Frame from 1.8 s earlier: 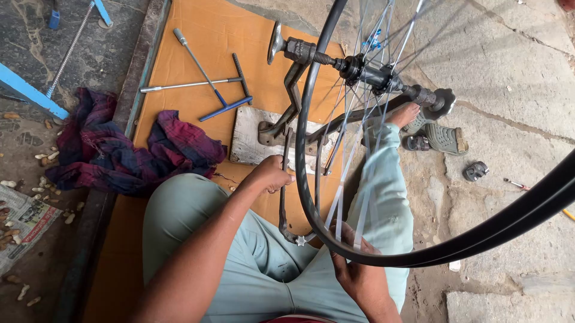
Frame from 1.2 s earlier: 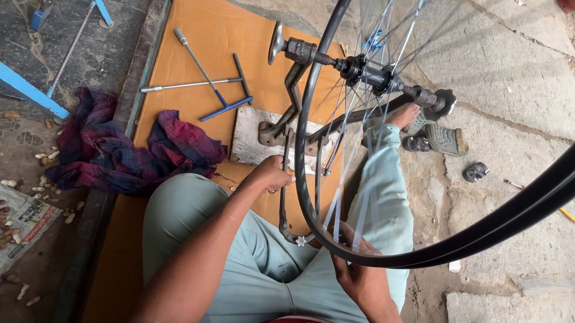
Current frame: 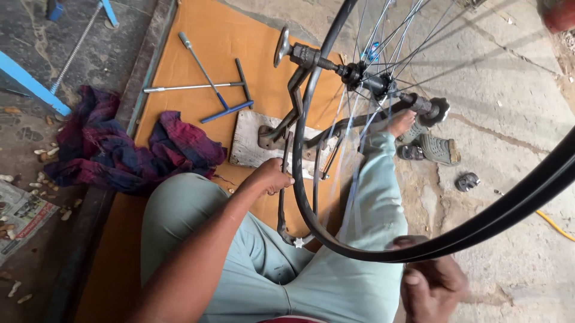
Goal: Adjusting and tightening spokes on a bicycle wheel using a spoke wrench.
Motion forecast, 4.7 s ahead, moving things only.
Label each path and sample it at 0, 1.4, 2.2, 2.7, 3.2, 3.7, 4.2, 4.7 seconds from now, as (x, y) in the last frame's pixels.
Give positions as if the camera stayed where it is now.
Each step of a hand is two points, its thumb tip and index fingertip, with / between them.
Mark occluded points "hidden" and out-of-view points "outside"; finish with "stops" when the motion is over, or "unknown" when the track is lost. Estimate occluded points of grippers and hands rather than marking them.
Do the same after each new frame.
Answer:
small round metal spoke wrench: hidden hidden (316, 202) (321, 196) (312, 206) (318, 209) (311, 203) (315, 165)
left hand: (292, 181)/(287, 174) (286, 186)/(275, 172) (316, 202)/(317, 195) (315, 195)/(314, 190) (309, 217)/(323, 202) (327, 216)/(327, 194) (317, 220)/(311, 208) (308, 160)/(314, 151)
right hand: (401, 270)/(401, 252) (325, 181)/(328, 164) (346, 186)/(326, 173) (345, 186)/(326, 176) (345, 189)/(327, 177) (346, 191)/(329, 179) (344, 164)/(328, 150) (338, 156)/(323, 138)

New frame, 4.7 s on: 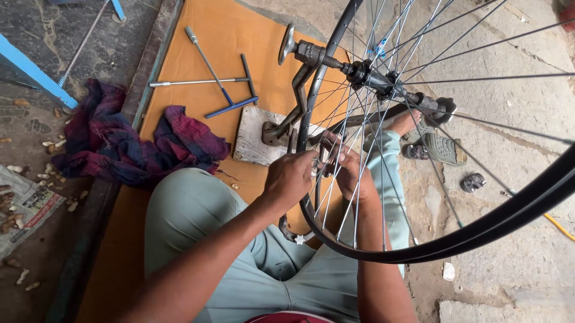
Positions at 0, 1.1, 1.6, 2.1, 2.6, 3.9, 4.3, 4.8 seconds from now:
small round metal spoke wrench: (317, 166) (317, 195) (314, 193) (318, 210) (320, 211) (330, 223) stops
left hand: (310, 162)/(316, 152) (318, 192)/(321, 186) (318, 200)/(319, 197) (328, 216)/(338, 210) (318, 217)/(326, 208) (337, 230)/(336, 217) (339, 231)/(345, 219) (325, 236)/(341, 224)
right hand: (341, 158)/(326, 139) (347, 150)/(329, 137) (348, 152)/(328, 131) (335, 158)/(326, 137) (343, 163)/(329, 142) (347, 159)/(330, 151) stops

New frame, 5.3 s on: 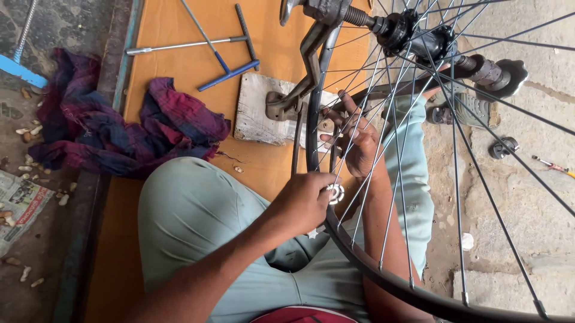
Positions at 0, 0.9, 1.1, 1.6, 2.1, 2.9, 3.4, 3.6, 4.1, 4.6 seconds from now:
black spoked bicycle wheel: (426, 42) (422, 41) (427, 43) (427, 38) (419, 26) (411, 26) (414, 29) stops
small round metal spoke wrench: (333, 193) (323, 158) (322, 165) (322, 171) hidden hidden hidden hidden hidden hidden
blue-handled T socket wrench: (211, 47) (211, 47) (211, 47) (211, 47) (211, 47) outside outside (33, 30) stops
black-handled silver T socket wrench: (194, 44) (194, 44) (194, 44) (194, 44) (194, 44) (158, 10) (66, 16) (77, 57) stops
maroon and navy checked cloth: (121, 135) (121, 135) (121, 135) (121, 135) (121, 135) (121, 135) (121, 135) (121, 135) (150, 135) (183, 136)
left hand: (332, 192)/(336, 182) (320, 155)/(329, 144) (323, 175)/(319, 164) (313, 167)/(331, 169) (219, 72)/(187, 28) (174, 22)/(161, 14) (66, 20)/(31, 16) (150, 87)/(114, 58) (252, 176)/(250, 174) (150, 148)/(149, 136)
right hand: (354, 131)/(344, 125) (351, 131)/(339, 105) (355, 133)/(339, 105) (357, 134)/(336, 115) (369, 141)/(335, 116) (356, 133)/(346, 134) (359, 131)/(351, 129) (359, 129)/(351, 126) (351, 163)/(347, 163) (341, 182)/(336, 178)

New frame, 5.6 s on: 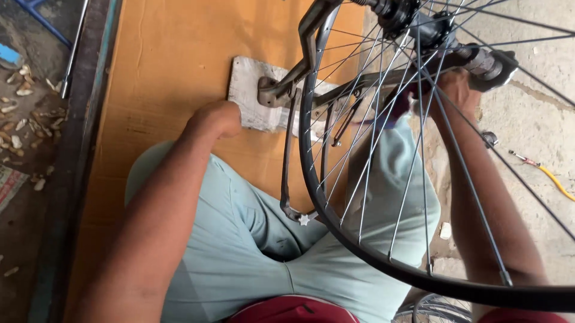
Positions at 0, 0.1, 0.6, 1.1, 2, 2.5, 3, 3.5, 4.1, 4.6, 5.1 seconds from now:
maroon and navy checked cloth: (409, 100) (412, 80) (275, 242) (344, 190) (348, 150) (246, 223) (347, 167) (347, 167) (345, 154) (449, 136) (441, 157)
left hand: (225, 130)/(226, 130) (223, 124)/(226, 124) (224, 125)/(226, 126) (224, 128)/(228, 128) (253, 128)/(261, 123) (236, 134)/(238, 133) (288, 133)/(285, 121) (299, 143)/(290, 121) (297, 146)/(281, 118) (296, 140)/(285, 115) (305, 100)/(289, 58)
right hand: (417, 96)/(425, 85) (361, 133)/(363, 120) (275, 260)/(260, 240) (327, 252)/(317, 250) (341, 196)/(348, 171) (276, 259)/(251, 215) (398, 173)/(394, 155) unknown

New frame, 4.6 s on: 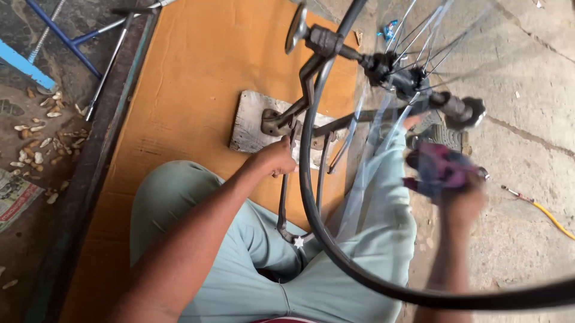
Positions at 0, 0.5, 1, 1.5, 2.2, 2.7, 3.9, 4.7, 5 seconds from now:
black spoked bicycle wheel: (400, 78) (400, 78) (400, 78) (400, 78) (400, 78) (400, 78) (400, 78) (378, 61) (384, 65)
blue-handled T socket wrench: (99, 32) (99, 32) (99, 32) (99, 32) outside outside outside stops
black-handled silver T socket wrench: (111, 61) (111, 61) (111, 61) (111, 61) outside outside (205, 5) stops
maroon and navy checked cloth: (438, 170) (432, 191) (425, 210) (419, 230) stops
left hand: (291, 168)/(282, 144) (300, 131)/(287, 94) (297, 127)/(287, 109) (264, 101)/(261, 75) outside outside (266, 37)/(267, 28) (281, 154)/(277, 144) (283, 169)/(275, 146)
right hand: (439, 179)/(447, 169) (362, 150)/(357, 145) (350, 134)/(329, 135) (348, 140)/(334, 132) (345, 140)/(332, 132) (339, 143)/(326, 141) (347, 139)/(348, 130) (490, 141)/(434, 167) (311, 189)/(308, 185)

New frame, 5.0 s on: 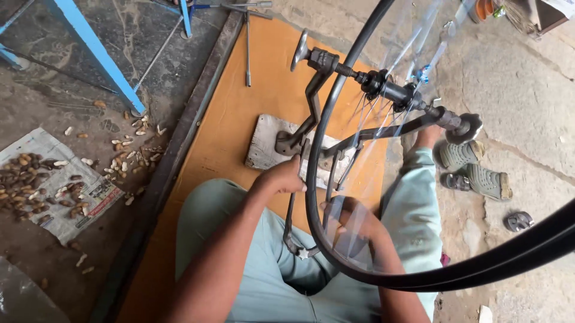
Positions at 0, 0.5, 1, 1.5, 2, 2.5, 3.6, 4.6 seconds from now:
right hand: (330, 202)/(328, 198) (324, 203)/(321, 201) (324, 203)/(322, 198) (326, 247)/(324, 227) (331, 243)/(329, 226) (331, 245)/(331, 228) (327, 244)/(327, 230) (326, 236)/(325, 215)

